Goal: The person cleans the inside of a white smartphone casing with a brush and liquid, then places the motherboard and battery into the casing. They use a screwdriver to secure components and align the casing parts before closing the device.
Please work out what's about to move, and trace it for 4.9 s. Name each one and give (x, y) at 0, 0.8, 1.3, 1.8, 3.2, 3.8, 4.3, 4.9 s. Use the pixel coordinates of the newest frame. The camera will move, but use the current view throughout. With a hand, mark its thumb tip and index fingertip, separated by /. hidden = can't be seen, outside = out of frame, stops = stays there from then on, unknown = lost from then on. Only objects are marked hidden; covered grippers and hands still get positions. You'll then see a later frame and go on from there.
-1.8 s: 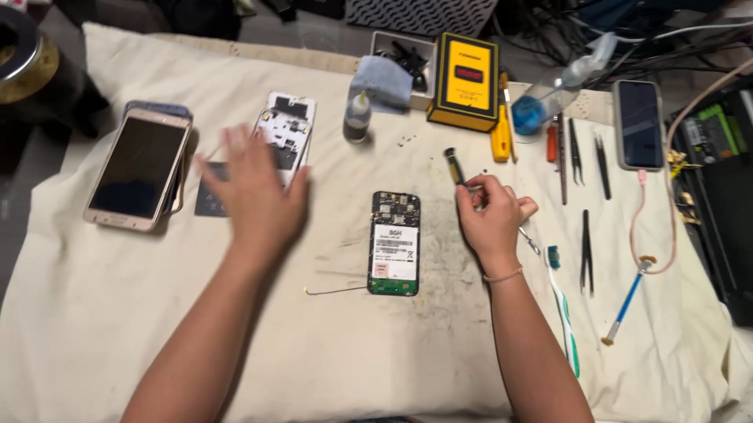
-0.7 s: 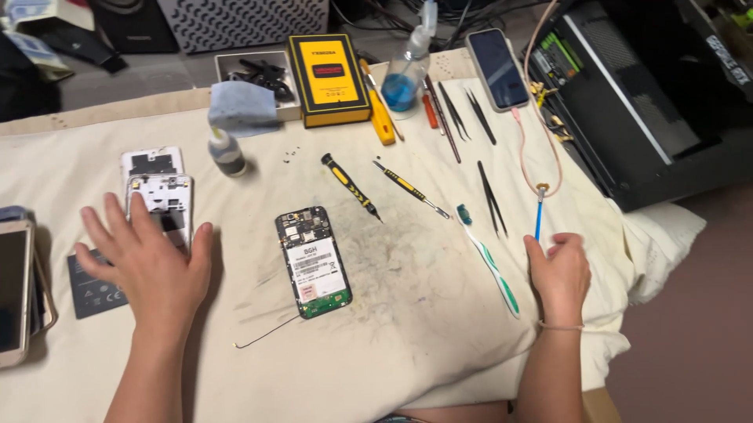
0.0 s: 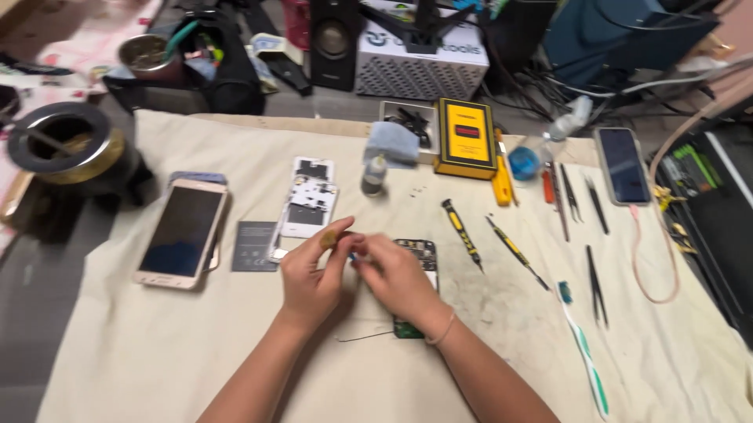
blue double-ended brush: (352, 254) (358, 246) (371, 247) (372, 246) (371, 248) (371, 249) (370, 249) (364, 247)
needle-tip squeeze bottle with black band: (374, 175) (444, 148) (453, 167) (455, 166) (451, 171) (459, 168) (450, 159) (481, 142)
left hand: (348, 239)/(349, 217) (370, 250)/(378, 243) (377, 254)/(383, 238) (378, 252)/(381, 241) (377, 253)/(376, 250) (376, 254)/(376, 253) (375, 254)/(377, 253) (372, 248)/(372, 256)
right hand: (355, 263)/(351, 255) (436, 154)/(474, 125) (429, 190)/(485, 138) (431, 187)/(486, 139) (425, 196)/(480, 144) (435, 189)/(491, 142) (444, 175)/(475, 139) (498, 146)/(480, 148)

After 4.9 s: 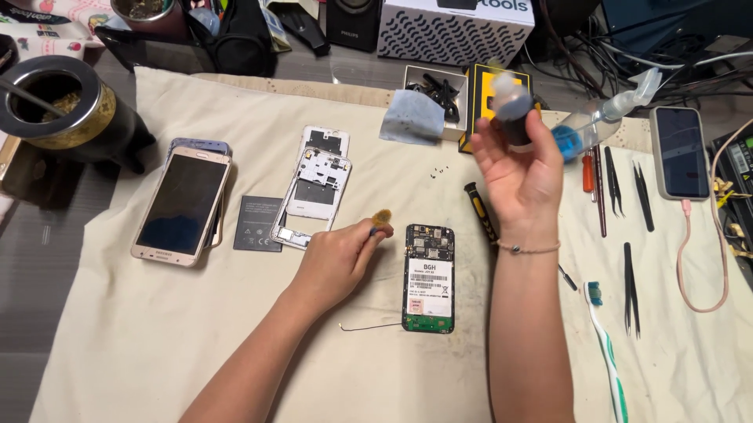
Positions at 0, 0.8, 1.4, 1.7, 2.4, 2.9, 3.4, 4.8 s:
blue double-ended brush: (373, 231) (377, 215) (454, 224) (427, 213) (395, 263) (412, 255) (412, 277) (411, 303)
white phone casing frame: (312, 201) (312, 201) (316, 186) (358, 217) (338, 270) (330, 270) (338, 271) (342, 277)
left hand: (382, 230)/(382, 239) (384, 235)/(395, 214) (334, 218)/(291, 178) (336, 215)/(342, 207) (258, 224)/(343, 189) (256, 234)/(342, 194) (276, 235)/(356, 209) (294, 246)/(358, 222)
right hand: (534, 114)/(512, 116) (434, 198)/(434, 190) (439, 201)/(428, 185) (400, 192)/(413, 174) (371, 235)/(360, 210) (376, 242)/(359, 226) (374, 257)/(354, 245) (343, 288)/(336, 287)

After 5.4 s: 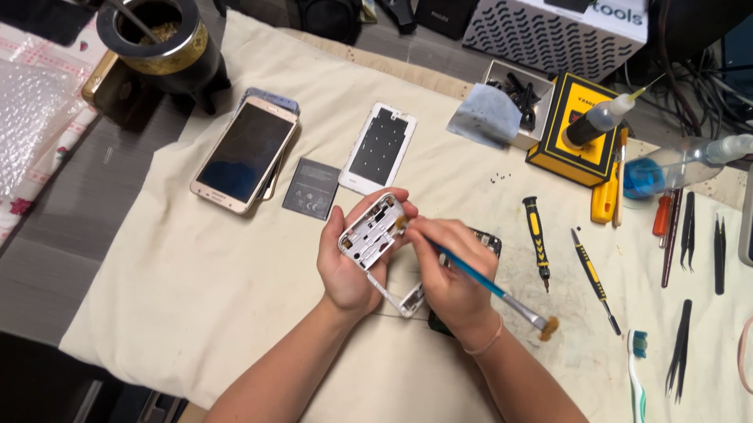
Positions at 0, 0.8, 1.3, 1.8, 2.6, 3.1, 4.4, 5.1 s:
blue double-ended brush: (473, 274) (450, 297) (478, 272) (459, 284) (494, 260) (480, 281) (435, 268) (478, 226)
left hand: (334, 210)/(403, 191) (340, 201)/(405, 197) (369, 231)/(422, 205) (364, 222)/(417, 200) (365, 223)/(419, 192) (365, 226)/(417, 200) (346, 202)/(401, 185) (338, 188)/(403, 179)
right hand: (411, 228)/(407, 224) (392, 270)/(373, 267) (417, 234)/(404, 225) (402, 240)/(388, 230) (442, 218)/(425, 212) (425, 231)/(413, 221) (379, 252)/(364, 248) (427, 212)/(414, 211)

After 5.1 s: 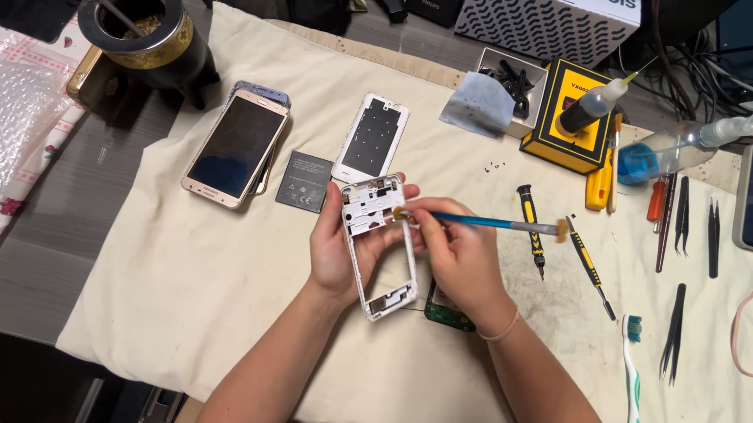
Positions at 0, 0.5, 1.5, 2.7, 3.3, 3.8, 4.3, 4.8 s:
blue double-ended brush: (475, 221) (453, 243) (467, 229) (503, 246) (485, 254) (433, 275) (458, 256) (475, 256)
white phone casing frame: (380, 246) (363, 236) (327, 216) (398, 223) (414, 235) (343, 196) (325, 195) (329, 202)
left hand: (332, 185)/(399, 174) (300, 197)/(363, 164) (242, 206)/(313, 149) (353, 204)/(421, 189) (369, 209)/(415, 236) (290, 192)/(375, 162) (271, 198)/(351, 152) (272, 207)/(355, 160)
right hand: (423, 208)/(410, 207) (398, 223)/(394, 223) (399, 224)/(391, 225) (435, 214)/(430, 215) (407, 235)/(403, 234) (364, 271)/(360, 275) (392, 242)/(385, 238) (412, 230)/(402, 228)

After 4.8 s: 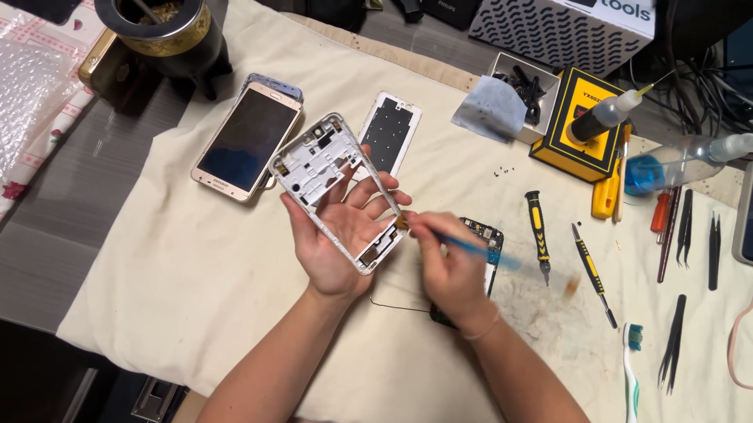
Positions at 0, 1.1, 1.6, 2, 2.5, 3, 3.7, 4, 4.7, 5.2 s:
blue double-ended brush: (482, 253) (461, 269) (475, 258) (474, 278) (451, 296) (452, 285) (451, 249) (470, 251) (477, 241) (485, 228)
white phone casing frame: (340, 194) (334, 199) (335, 200) (338, 207) (333, 207) (335, 215) (325, 205) (329, 196) (334, 191) (350, 190)
left hand: (284, 196)/(367, 152) (280, 207)/(353, 165) (281, 205)/(357, 158) (281, 232)/(367, 166) (278, 235)/(361, 164) (276, 260)/(371, 198) (250, 248)/(353, 172) (272, 212)/(363, 166) (275, 191)/(369, 164) (294, 176)/(379, 168)
right hand: (421, 225)/(410, 223) (401, 242)/(388, 238) (414, 232)/(403, 232) (406, 249)/(394, 249) (386, 268)/(373, 269) (381, 273)/(368, 276) (389, 257)/(391, 260) (410, 231)/(405, 237) (416, 225)/(412, 228) (419, 219)/(419, 221)

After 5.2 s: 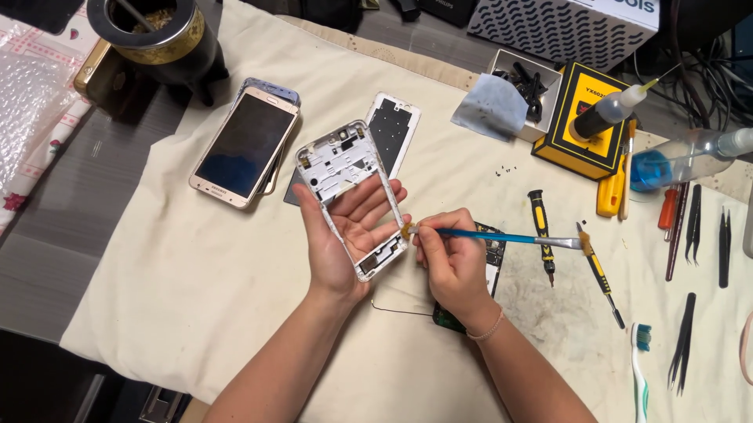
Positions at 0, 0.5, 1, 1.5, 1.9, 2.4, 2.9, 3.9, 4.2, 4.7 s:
blue double-ended brush: (493, 236) (503, 238) (536, 237) (564, 247) (598, 240) (602, 250) (619, 233) (565, 279) (532, 266) (451, 290)
white phone casing frame: (353, 200) (386, 215) (413, 231) (428, 243) (443, 255) (449, 254) (437, 255) (434, 263) (426, 245) (369, 211)
left hand: (296, 188)/(383, 176) (338, 188)/(398, 184) (376, 196)/(434, 208) (398, 206)/(453, 226) (420, 218)/(465, 240) (445, 240)/(467, 249) (400, 217)/(462, 233) (437, 235)/(458, 220) (413, 226)/(435, 200) (322, 200)/(387, 171)
right hand: (425, 228)/(425, 230) (436, 222)/(436, 221) (463, 211)/(465, 212) (489, 207)/(492, 212) (522, 201)/(522, 208) (522, 211)/(520, 217) (542, 196)/(537, 203) (471, 236)/(473, 239) (446, 241)/(446, 244) (382, 276)/(383, 277)

